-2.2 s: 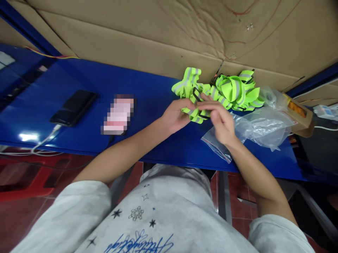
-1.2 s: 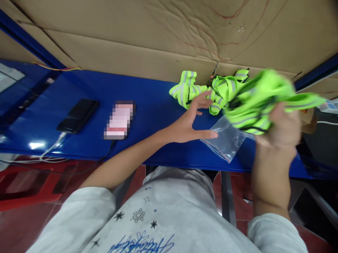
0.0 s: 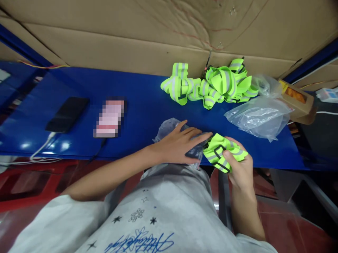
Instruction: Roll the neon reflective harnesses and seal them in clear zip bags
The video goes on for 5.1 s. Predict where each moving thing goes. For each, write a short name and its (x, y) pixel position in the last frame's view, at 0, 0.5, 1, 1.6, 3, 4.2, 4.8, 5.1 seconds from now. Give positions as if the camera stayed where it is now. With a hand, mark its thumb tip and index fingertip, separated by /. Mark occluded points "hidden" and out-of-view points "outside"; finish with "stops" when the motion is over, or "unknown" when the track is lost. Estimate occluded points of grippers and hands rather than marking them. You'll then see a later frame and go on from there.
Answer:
neon reflective harness: (223, 152) (224, 153) (214, 154) (207, 149) (196, 149) (180, 141) (180, 127) (179, 125)
clear zip bag: (177, 137) (176, 139) (177, 142) (176, 140) (173, 139) (180, 137) (179, 122) (179, 121)
left hand: (199, 163)/(210, 134) (199, 170)/(214, 133) (203, 168)/(215, 136) (201, 160)/(216, 132) (198, 161)/(211, 126) (191, 121)/(196, 102) (177, 95)/(186, 105) (173, 92)/(185, 100)
right hand: (222, 151)/(227, 140) (226, 151)/(228, 140) (207, 151)/(211, 141) (207, 146)/(206, 141) (201, 162)/(199, 143) (197, 123)/(195, 121) (197, 104)/(200, 107) (199, 104)/(203, 103)

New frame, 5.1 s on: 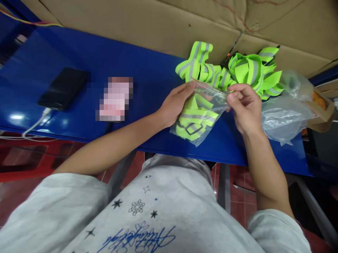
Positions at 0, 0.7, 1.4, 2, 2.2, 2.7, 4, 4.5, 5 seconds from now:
neon reflective harness: (195, 117) (192, 116) (194, 122) (195, 127) (195, 128) (197, 131) (199, 108) (206, 79) (174, 68)
clear zip bag: (199, 114) (195, 112) (195, 118) (196, 123) (197, 124) (198, 128) (198, 104) (207, 75) (174, 65)
left hand: (197, 78)/(206, 89) (196, 76)/(204, 86) (202, 87)/(199, 97) (208, 93)/(204, 102) (209, 95)/(205, 104) (211, 101)/(208, 108) unknown
right hand: (226, 96)/(226, 96) (222, 101)/(223, 105) (214, 104)/(218, 108) (210, 108)/(215, 110) (210, 108)/(216, 110) (209, 108)/(212, 111) (212, 107)/(213, 98) (230, 92)/(222, 86) (223, 96)/(214, 91)

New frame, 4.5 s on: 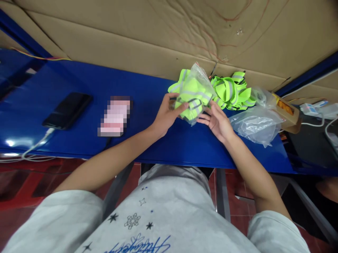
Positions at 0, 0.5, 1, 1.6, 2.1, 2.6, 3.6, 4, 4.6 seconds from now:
neon reflective harness: (193, 96) (167, 89) (141, 82) stops
clear zip bag: (194, 93) (167, 87) (140, 80) stops
neon reflective harness: (180, 80) (180, 80) (180, 80) (191, 88) (191, 99) (202, 101) (211, 118) (210, 118) (200, 128)
right hand: (211, 106)/(206, 101) (207, 109)/(201, 105) (197, 119)/(195, 120) (192, 126)/(189, 124) (195, 119)/(196, 108) (209, 110)/(231, 87) (288, 86)/(250, 102) (275, 90)/(240, 97) (229, 98)/(222, 111)

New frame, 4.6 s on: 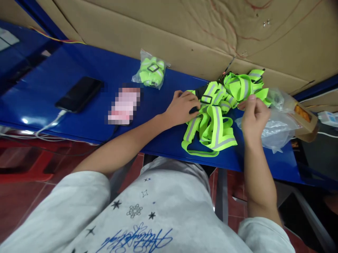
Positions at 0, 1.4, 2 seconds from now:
neon reflective harness: (210, 125) (213, 148) (214, 146)
left hand: (197, 112)/(197, 111) (204, 121)/(208, 114) (205, 122)/(206, 109)
right hand: (245, 97)/(233, 110) (213, 120)/(205, 113) (218, 117)/(208, 109)

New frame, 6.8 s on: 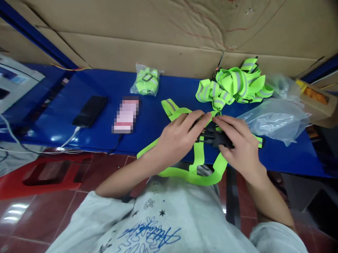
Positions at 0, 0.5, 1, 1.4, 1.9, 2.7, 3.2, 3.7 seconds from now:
neon reflective harness: (200, 146) (200, 146) (199, 144) (193, 135) (189, 130) (194, 126) (198, 124) (194, 124)
left hand: (193, 129)/(210, 114) (193, 133)/(210, 118) (205, 162)/(210, 112) (206, 122)/(204, 90) (198, 104)/(197, 92) (206, 119)/(206, 116) (209, 122)/(208, 111) (205, 121)/(203, 119)
right hand: (222, 137)/(211, 118) (222, 142)/(210, 119) (222, 146)/(215, 118) (221, 131)/(206, 103) (200, 116)/(196, 114) (223, 98)/(204, 105) (222, 99)/(206, 99) (207, 113)/(214, 85)

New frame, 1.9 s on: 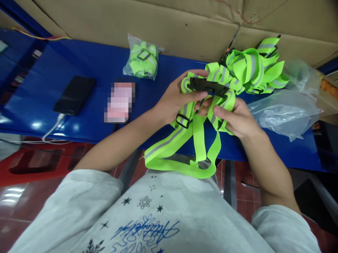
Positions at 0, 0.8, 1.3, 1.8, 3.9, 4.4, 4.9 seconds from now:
neon reflective harness: (196, 123) (203, 118) (206, 116) (201, 116) (240, 120) (204, 129) (221, 130)
left hand: (212, 92)/(209, 77) (221, 112)/(218, 108) (221, 115)/(219, 101) (215, 113)/(212, 110) (240, 154)/(228, 152) (226, 136)/(226, 134) (221, 154)/(222, 154)
right hand: (214, 108)/(204, 104) (245, 86)/(215, 94) (240, 88)/(216, 87) (222, 104)/(235, 68) unknown

